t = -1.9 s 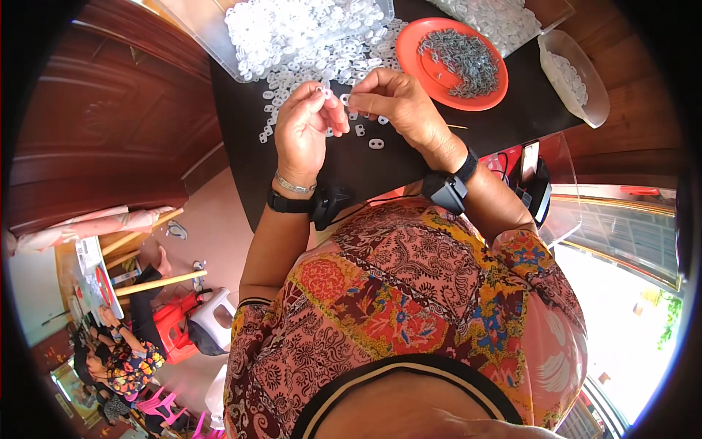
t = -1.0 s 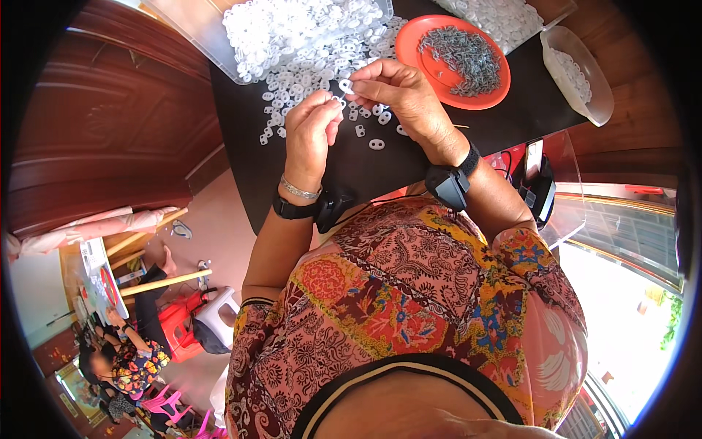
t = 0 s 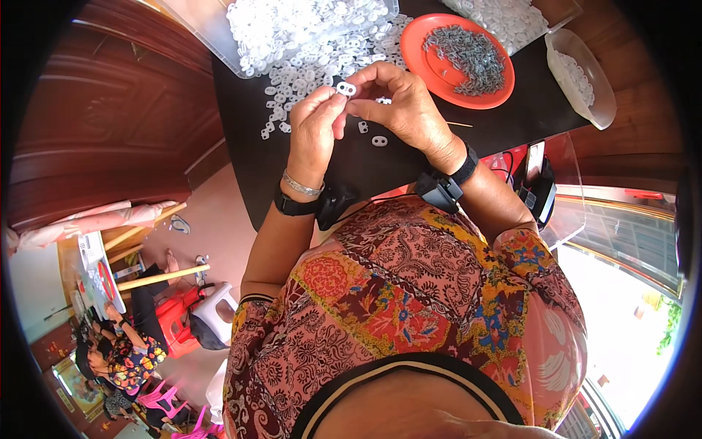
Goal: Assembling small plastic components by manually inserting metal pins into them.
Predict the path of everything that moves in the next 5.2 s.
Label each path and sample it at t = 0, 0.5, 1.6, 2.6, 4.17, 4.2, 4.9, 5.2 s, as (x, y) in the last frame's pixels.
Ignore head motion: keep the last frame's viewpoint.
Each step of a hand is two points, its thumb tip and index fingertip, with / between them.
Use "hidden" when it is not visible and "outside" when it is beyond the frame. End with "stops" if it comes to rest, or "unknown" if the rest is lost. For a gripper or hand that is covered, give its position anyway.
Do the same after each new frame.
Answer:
left hand: (340, 94)/(349, 109) (336, 91)/(350, 108) (334, 93)/(354, 106) (310, 85)/(329, 98) (326, 86)/(340, 97) (328, 86)/(342, 98) (318, 83)/(326, 95) (320, 84)/(327, 96)
right hand: (351, 105)/(350, 88) (350, 115)/(346, 93) (350, 110)/(347, 92) outside (348, 95)/(342, 84) (349, 94)/(343, 83) (394, 98)/(388, 89) (411, 76)/(407, 68)

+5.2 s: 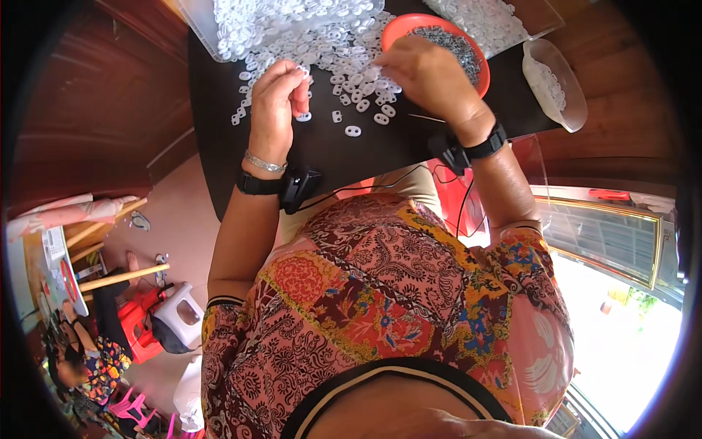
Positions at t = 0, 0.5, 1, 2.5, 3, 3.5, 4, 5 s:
small metal pin: hidden hidden hidden hidden hidden hidden (434, 40) (321, 54)
right hand: (390, 70)/(386, 63) (427, 49)/(419, 43) (434, 46)/(432, 42) (420, 49)/(426, 46) (428, 45)/(428, 44) (424, 44)/(429, 41) (439, 45)/(434, 39) (329, 49)/(323, 49)

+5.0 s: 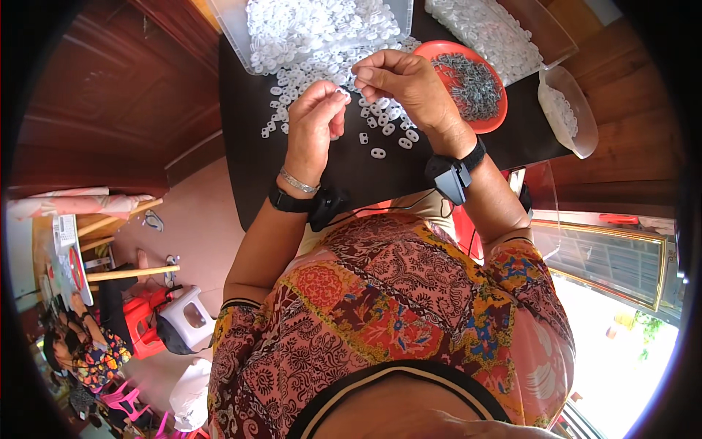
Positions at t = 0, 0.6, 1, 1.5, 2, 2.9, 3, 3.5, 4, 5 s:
white plastic buckle base: (344, 93) (347, 95) (349, 96) (351, 99) (353, 101) (336, 90) (337, 90) (340, 96) (322, 90) (327, 96)
small metal pin: (353, 77) (345, 89) (346, 89) (346, 91) (349, 91) hidden hidden hidden hidden hidden
white oval two-hole plastic cover: hidden hidden hidden hidden hidden hidden (373, 115) (359, 83) (325, 88) (331, 84)
left hand: (341, 93)/(345, 104) (345, 94)/(346, 109) (346, 96)/(348, 110) (348, 99)/(351, 111) (348, 100)/(351, 114) (329, 89)/(336, 100) (330, 88)/(336, 100) (332, 92)/(341, 102) (313, 89)/(326, 95) (324, 96)/(327, 108)
right hand: (362, 73)/(355, 72) (353, 83)/(348, 92) (354, 84)/(353, 92) (352, 89)/(353, 96) (363, 90)/(359, 86) (384, 123)/(382, 116) (383, 118)/(380, 110) (366, 83)/(356, 76) (334, 82)/(330, 83) (341, 86)/(333, 79)

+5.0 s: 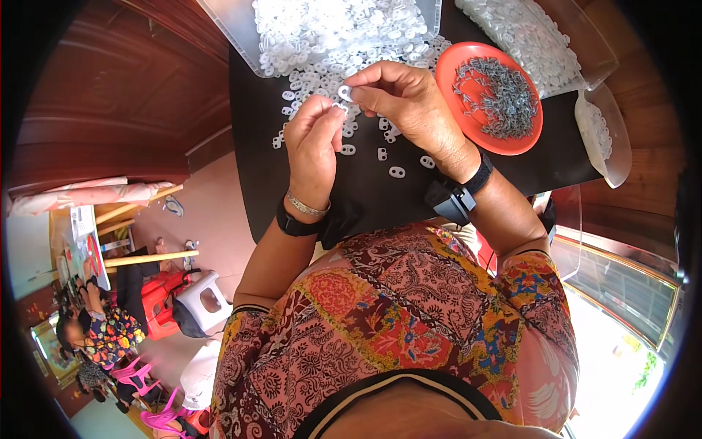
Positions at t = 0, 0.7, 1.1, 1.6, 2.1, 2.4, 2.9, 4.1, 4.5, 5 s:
white oval two-hole plastic cover: (346, 93) (340, 99) (343, 105) (345, 107) (344, 111) (342, 106) hidden hidden hidden hidden
white plastic buckle base: (382, 154) (382, 154) (382, 154) (382, 154) (382, 154) (382, 154) (382, 154) (379, 153) (374, 140) (367, 120)
left hand: (337, 108)/(341, 121) (335, 106)/(344, 111) (328, 98)/(349, 110) (328, 102)/(346, 113) (327, 103)/(341, 123) (324, 96)/(342, 113) (322, 91)/(339, 107) (325, 89)/(342, 107) (333, 90)/(348, 106) (357, 107)/(363, 115)
right hand: (357, 97)/(348, 87) (345, 121)/(344, 98) (345, 124)/(340, 99) (345, 122)/(339, 98) stops

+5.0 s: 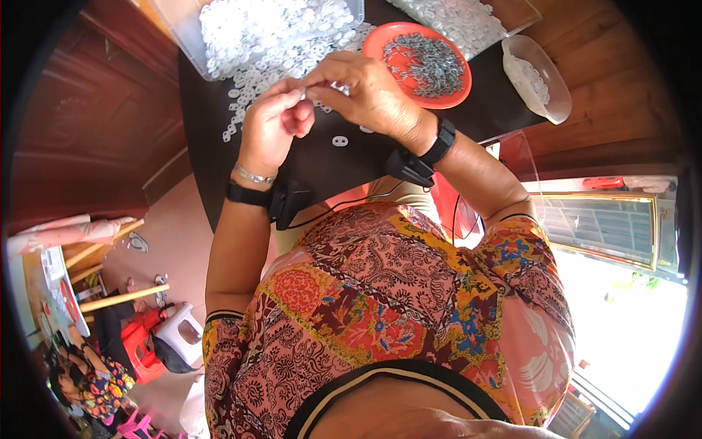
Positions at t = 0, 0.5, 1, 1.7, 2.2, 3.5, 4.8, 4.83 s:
small metal pin: hidden hidden hidden hidden (402, 51) (303, 82) (300, 81) (296, 81)
right hand: (315, 91)/(308, 85) (318, 100)/(307, 85) (401, 78)/(398, 74) (405, 74)/(404, 71) (412, 54)/(408, 50) (307, 74)/(309, 88) (303, 105)/(299, 80) (304, 102)/(300, 79)

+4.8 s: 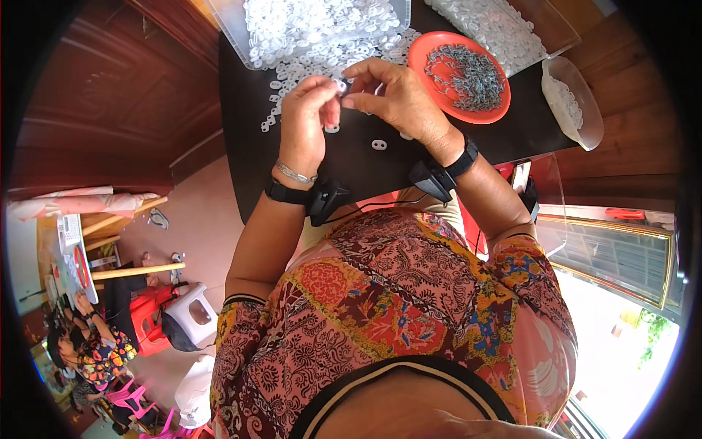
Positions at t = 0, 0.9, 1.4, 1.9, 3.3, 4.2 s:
white plastic buckle base: (340, 86) (313, 75) (331, 86) stops
white oval two-hole plastic cover: (331, 128) (340, 91) (345, 79) (346, 78) (338, 83) (334, 81)
left hand: (326, 81)/(335, 89) (301, 73)/(310, 78) (322, 83)/(328, 92) (327, 87)/(334, 95) (328, 85)/(333, 94) (327, 80)/(335, 92)
right hand: (349, 102)/(346, 78) (343, 93)/(340, 88) (352, 75)/(342, 73) (352, 76)/(344, 72) (336, 104)/(337, 81) (340, 98)/(340, 78)

